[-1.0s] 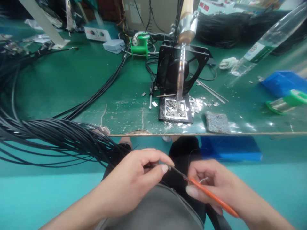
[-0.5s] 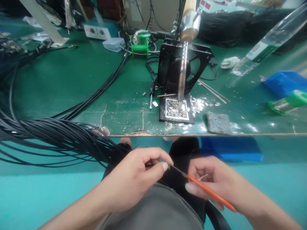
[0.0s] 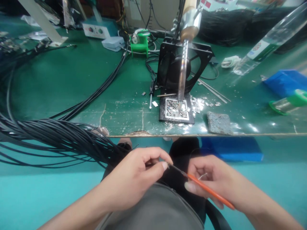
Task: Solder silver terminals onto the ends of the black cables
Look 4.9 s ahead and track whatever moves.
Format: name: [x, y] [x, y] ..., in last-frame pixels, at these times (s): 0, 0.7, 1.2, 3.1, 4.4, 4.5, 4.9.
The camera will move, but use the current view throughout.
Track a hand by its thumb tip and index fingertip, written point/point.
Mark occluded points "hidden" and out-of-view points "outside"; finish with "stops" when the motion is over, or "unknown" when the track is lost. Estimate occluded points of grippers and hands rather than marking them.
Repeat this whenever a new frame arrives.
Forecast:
orange-handled scissors: [202, 185] [202, 186] [202, 186] [268, 118] stops
piece of solder wire: [202, 175] [202, 174] [202, 174] [205, 155] [185, 170] [185, 171] [189, 166]
left hand: [166, 162]/[172, 172] [166, 163]/[172, 173] [166, 162]/[171, 172] [164, 165]/[165, 175] [166, 169]/[168, 180] [167, 170]/[168, 181] [168, 167]/[166, 177]
right hand: [182, 194]/[196, 188] [181, 195]/[196, 186] [182, 196]/[198, 188] [222, 167]/[215, 155] [180, 171]/[175, 178] [178, 171]/[175, 179] [178, 168]/[177, 173]

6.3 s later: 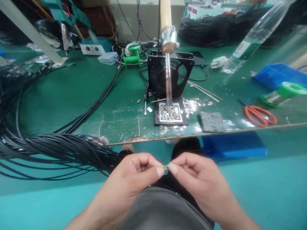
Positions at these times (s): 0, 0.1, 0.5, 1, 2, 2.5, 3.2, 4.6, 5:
black cable with silver terminal: [166, 168] [165, 168] [166, 166] [166, 166] [166, 167] [167, 168] [167, 152] [165, 141] [171, 159]
piece of solder wire: [185, 167] [184, 167] [186, 166] [186, 166] [186, 166] [187, 166] [199, 150] hidden hidden
gray cleaning pad: [213, 122] [213, 122] [213, 122] [213, 122] [213, 122] [213, 122] [213, 122] [169, 124] [170, 135]
left hand: [167, 167]/[162, 176] [167, 167]/[161, 176] [170, 165]/[167, 170] [168, 165]/[162, 172] [168, 170]/[161, 174] [170, 173]/[162, 174] [167, 152]/[161, 161] [158, 143]/[162, 147] [166, 156]/[170, 162]
right hand: [168, 165]/[168, 176] [168, 166]/[168, 176] [169, 163]/[170, 174] [167, 163]/[170, 175] [167, 164]/[171, 177] [168, 164]/[170, 176] [202, 152]/[199, 163] [175, 123]/[178, 128] [176, 131]/[177, 138]

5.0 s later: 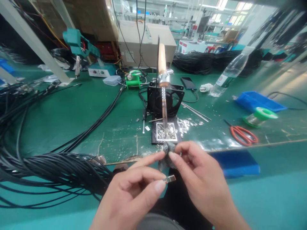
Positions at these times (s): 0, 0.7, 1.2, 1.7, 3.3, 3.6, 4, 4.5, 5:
black cable with silver terminal: [169, 180] [167, 178] [179, 193] [180, 204] [168, 171] [169, 169] [169, 167] [169, 166] [169, 162]
piece of solder wire: hidden hidden [206, 179] [176, 189] [196, 184] [180, 182] [173, 172] [173, 171] [173, 168]
gray cleaning pad: [167, 155] [203, 135] stops
left hand: [165, 177]/[168, 183] [163, 175]/[167, 186] [176, 191]/[178, 202] [180, 203]/[178, 211] [167, 167]/[164, 173] [170, 168]/[169, 174] [171, 167]/[168, 172] [170, 166]/[168, 174] [168, 163]/[167, 171]
right hand: [173, 152]/[174, 158] [219, 126]/[220, 131] [210, 160]/[212, 167] [180, 185]/[176, 190] unknown

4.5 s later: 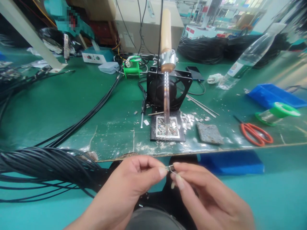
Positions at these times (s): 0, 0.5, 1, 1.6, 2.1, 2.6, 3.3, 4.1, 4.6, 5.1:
black cable with silver terminal: [168, 169] [169, 163] [169, 154] [168, 142] [167, 141] [167, 140] [167, 138] stops
piece of solder wire: [173, 173] [173, 169] [172, 161] [170, 150] [170, 148] [169, 148] [169, 145] [169, 144] stops
left hand: [169, 169]/[167, 177] [168, 165]/[166, 173] [169, 153]/[166, 163] [168, 141]/[165, 151] [166, 140]/[165, 151] [166, 139]/[165, 150] [166, 136]/[164, 147] [166, 135]/[164, 146] stops
right hand: [181, 180]/[177, 182] [180, 176]/[177, 176] [177, 165]/[175, 165] [176, 151]/[173, 152] [176, 151]/[173, 150] [175, 149]/[173, 149] [174, 146]/[172, 146] [174, 145]/[173, 144] stops

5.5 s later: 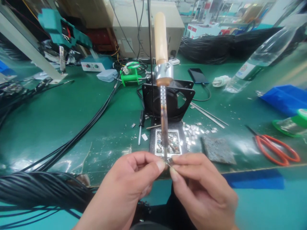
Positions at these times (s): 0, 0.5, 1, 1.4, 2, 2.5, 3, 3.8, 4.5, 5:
black cable with silver terminal: [167, 161] [168, 163] [173, 202] outside outside outside outside [174, 220] [175, 223] [173, 218]
piece of solder wire: [169, 165] [178, 160] [196, 214] outside outside outside outside outside outside [200, 210]
left hand: [166, 158]/[164, 172] [165, 162]/[163, 175] [174, 202]/[173, 211] [169, 218]/outside [170, 229]/outside outside [171, 229]/outside [168, 224]/outside [169, 225]/outside [168, 223]/outside
right hand: [177, 170]/[174, 173] [187, 165]/[183, 170] [187, 204]/[180, 199] outside/[179, 229] outside outside outside outside outside [187, 212]/[185, 220]

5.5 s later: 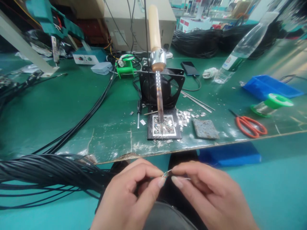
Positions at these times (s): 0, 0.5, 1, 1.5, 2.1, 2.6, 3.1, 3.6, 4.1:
black cable with silver terminal: [165, 175] [168, 175] [168, 179] [169, 182] [164, 176] [165, 176] stops
piece of solder wire: [183, 178] [180, 185] [177, 186] [185, 174] [175, 172] [175, 171] [175, 169] stops
left hand: [162, 177]/[166, 186] [161, 180]/[168, 187] [163, 183]/[168, 192] [164, 182]/[165, 195] [164, 174]/[163, 187] [164, 173]/[161, 186] [164, 173]/[159, 186] [166, 172]/[160, 183] [167, 171]/[161, 182]
right hand: [174, 178]/[170, 178] [177, 180]/[169, 182] [176, 183]/[173, 190] [179, 175]/[175, 177] [167, 172]/[170, 184] stops

